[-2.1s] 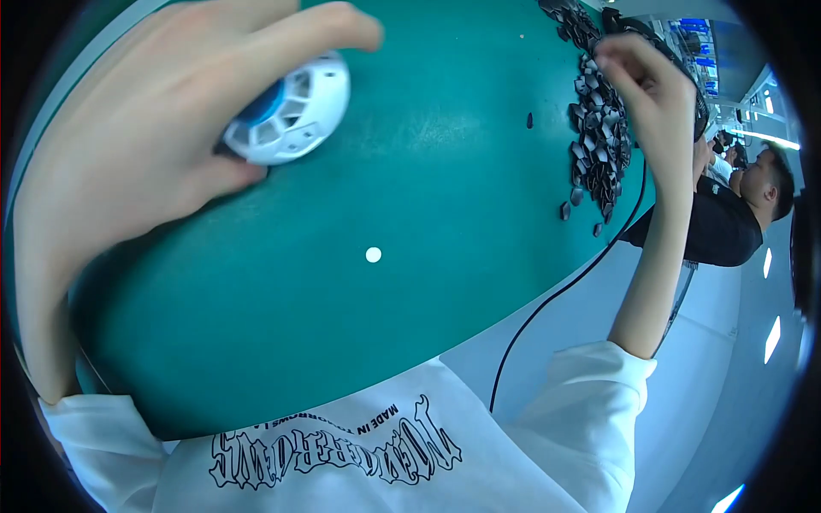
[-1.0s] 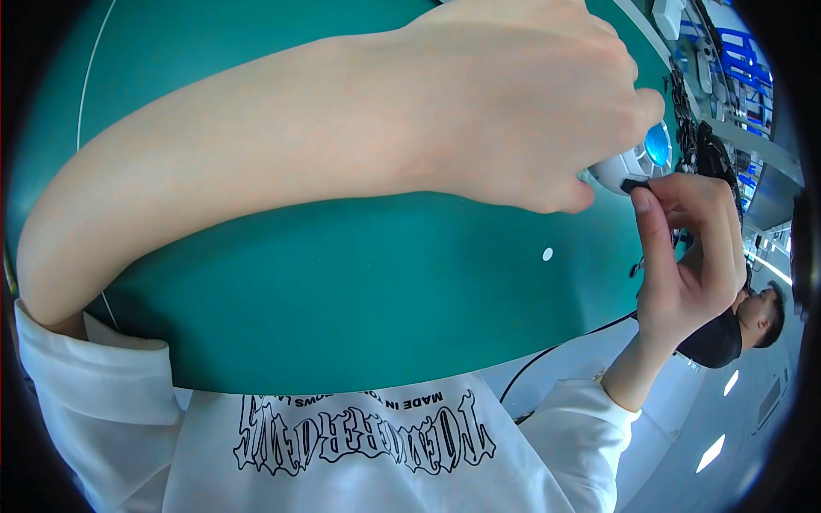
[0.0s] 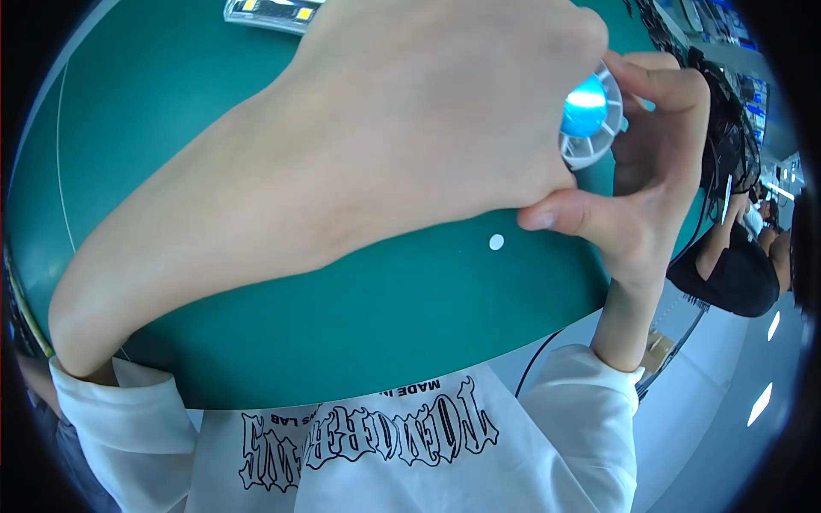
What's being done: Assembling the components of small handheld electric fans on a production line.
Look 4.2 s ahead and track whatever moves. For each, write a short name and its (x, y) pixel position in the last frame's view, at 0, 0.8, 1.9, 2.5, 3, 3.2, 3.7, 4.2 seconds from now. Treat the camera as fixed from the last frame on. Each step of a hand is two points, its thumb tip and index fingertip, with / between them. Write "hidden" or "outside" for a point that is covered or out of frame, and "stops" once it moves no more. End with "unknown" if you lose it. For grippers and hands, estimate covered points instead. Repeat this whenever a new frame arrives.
handheld fan with white soccer-ball head and clear handle: (585, 113) (446, 70) (488, 84) (493, 98) (499, 107) (495, 111) (496, 121) (494, 129)
left hand: (499, 140)/(508, 24) (385, 99)/(416, 15) unknown
right hand: (520, 223)/(607, 62) (439, 107)/(456, 23) (462, 125)/(469, 16) (464, 141)/(474, 40) (464, 148)/(478, 23) (432, 154)/(455, 44) (434, 154)/(448, 43) (467, 163)/(471, 55)

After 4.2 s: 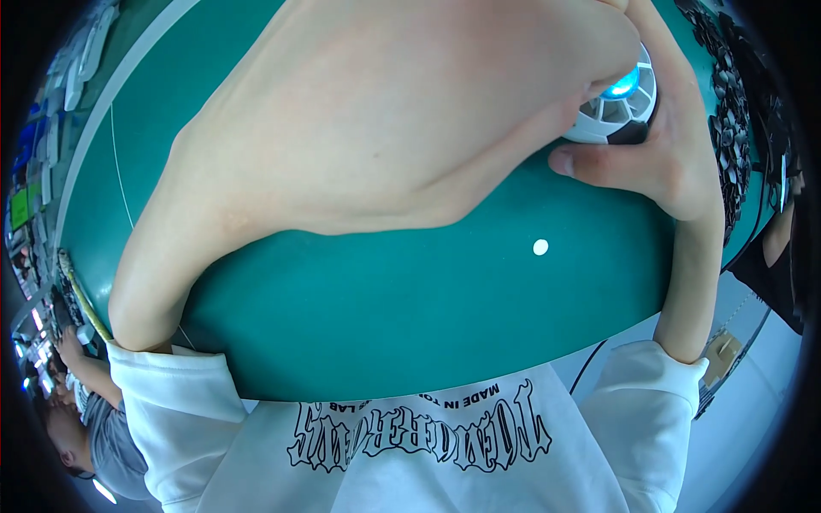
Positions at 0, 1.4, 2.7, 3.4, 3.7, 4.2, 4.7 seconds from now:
handheld fan with white soccer-ball head and clear handle: (613, 105) (618, 96) (620, 121) (622, 119) (631, 122) hidden hidden
small black pentagon patch: hidden hidden hidden hidden hidden (552, 148) (577, 113)
right hand: (587, 153)/(563, 13) (554, 150)/outside (544, 170)/(520, 3) (545, 170)/(526, 11) (573, 172)/(555, 23) (670, 159)/(691, 87) (589, 133)/(592, 116)

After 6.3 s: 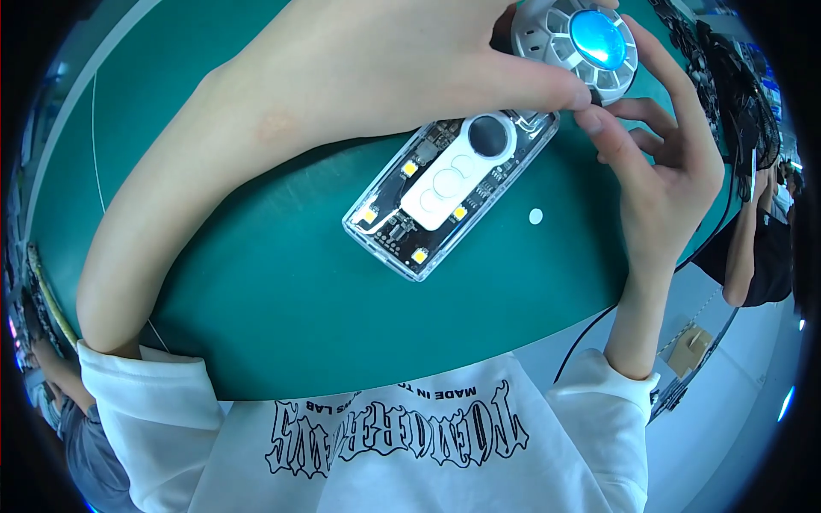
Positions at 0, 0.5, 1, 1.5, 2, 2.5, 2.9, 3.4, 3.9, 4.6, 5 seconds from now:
handheld fan with white soccer-ball head and clear handle: (507, 128) (511, 142) (544, 168) (514, 128) (462, 99) (491, 130) (540, 189) (547, 178) (526, 205) (504, 164) (513, 200)
small black pentagon patch: (595, 96) (597, 115) (616, 156) (522, 148) (450, 148) (464, 143) (518, 181) (533, 169) (501, 197) hidden hidden
small black pentagon patch: hidden hidden hidden hidden hidden (662, 162) (633, 231) (580, 216) (549, 231) (505, 231) hidden
right hand: (564, 95)/(629, 35) (569, 125)/(630, 49) (574, 153)/(602, 49) (625, 124)/(637, 56) (669, 161)/(669, 144) (667, 167)/(672, 154) (643, 244)/(647, 226) (580, 227)/(616, 160) (530, 238)/(561, 95) (587, 206)/(591, 126) (660, 161)/(666, 158)

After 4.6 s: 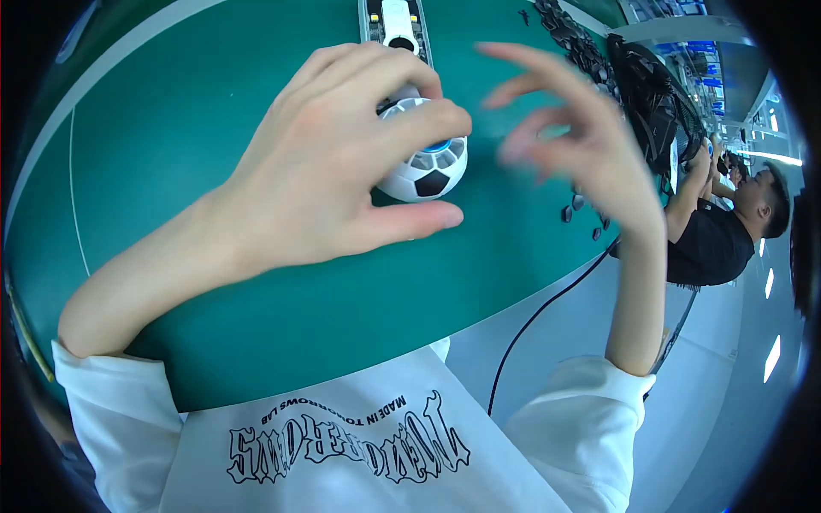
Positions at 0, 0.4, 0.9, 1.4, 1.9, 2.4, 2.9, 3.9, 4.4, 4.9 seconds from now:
handheld fan with white soccer-ball head and clear handle: (410, 103) (429, 136) (419, 138) (413, 149) (413, 158) (427, 134) (431, 143) (462, 153) (385, 205) (363, 191)
small black pentagon patch: (432, 183) hidden hidden hidden hidden hidden hidden (386, 157) hidden hidden
small black pentagon patch: hidden (590, 92) (532, 221) (454, 190) (409, 191) (458, 173) (448, 182) (429, 197) hidden hidden
small black pentagon patch: hidden hidden hidden hidden hidden hidden hidden hidden (564, 88) (516, 104)
left hand: (405, 187)/(456, 136) (359, 198)/(434, 118) (374, 203)/(421, 104) (384, 183)/(430, 85) (366, 178)/(411, 84) (356, 154)/(402, 68) (380, 168)/(447, 86) (397, 211)/(450, 120) (318, 200)/(378, 149) (292, 187)/(363, 85)
right hand: (529, 142)/(507, 55) (597, 100)/(602, 95) (535, 214)/(534, 222) (461, 198)/(454, 164) (434, 205)/(419, 181) (449, 191)/(461, 172) (451, 185)/(462, 57) (470, 164)/(465, 57) (571, 96)/(567, 80) (522, 109)/(529, 94)

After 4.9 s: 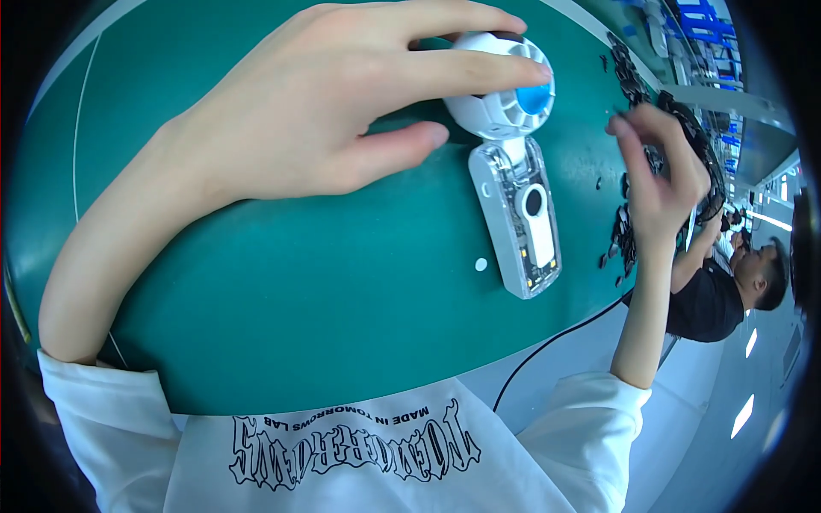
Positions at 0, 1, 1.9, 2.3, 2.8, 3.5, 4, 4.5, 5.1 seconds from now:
handheld fan with white soccer-ball head and clear handle: (513, 154) (608, 175) (598, 135) (592, 153) (586, 165) (578, 177) outside hidden hidden
handheld fan with white soccer-ball head and clear handle: hidden hidden hidden hidden hidden hidden hidden outside (578, 154)
small black pentagon patch: (616, 119) (628, 229) (598, 120) (594, 121) (579, 134) hidden hidden hidden hidden
left hand: (420, 125)/(543, 49) (568, 143)/(648, 101) (572, 103)/(643, 58) (583, 121)/(621, 75) (566, 110)/(648, 110) (535, 151)/(593, 103) (549, 156)/(584, 135) (553, 133)/(584, 101) (517, 156)/(577, 35)
right hand: (620, 126)/(630, 114) (610, 220)/(635, 206) (605, 124)/(625, 107) (586, 124)/(627, 60) (549, 144)/(565, 54) (539, 168)/(561, 58) outside (596, 32)/outside (665, 81)/(662, 69)

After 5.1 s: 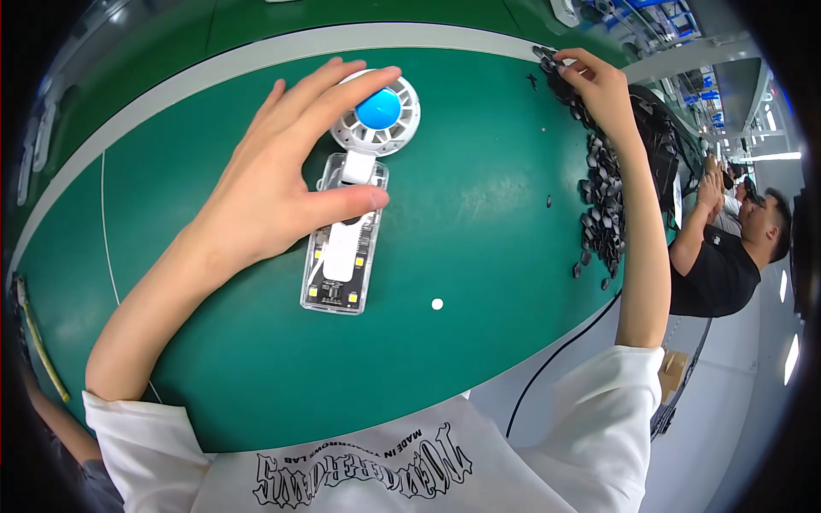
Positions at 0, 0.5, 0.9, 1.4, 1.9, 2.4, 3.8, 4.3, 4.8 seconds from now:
handheld fan with white soccer-ball head and clear handle: (357, 186) (334, 185) (326, 208) (311, 222) (306, 224) (326, 215) (341, 228) (396, 179) (325, 181)
small black pentagon patch: (557, 62) (533, 52) (455, 191) (424, 187) (405, 172) (398, 163) (409, 161) hidden hidden
left hand: (363, 197)/(385, 81) (370, 200)/(394, 84) (375, 211)/(409, 102) (367, 194)/(399, 97) (356, 154)/(384, 89) (374, 149)/(393, 99) (397, 160)/(431, 87) (351, 238)/(432, 162) (340, 229)/(437, 198)
right hand: (563, 66)/(560, 56) (537, 61)/(552, 55) (455, 201)/(460, 201) (448, 195)/(429, 170) (427, 161)/(409, 77) (360, 176)/(384, 75) (396, 184)/(381, 103) (577, 69)/(567, 46) (552, 68)/(547, 54)

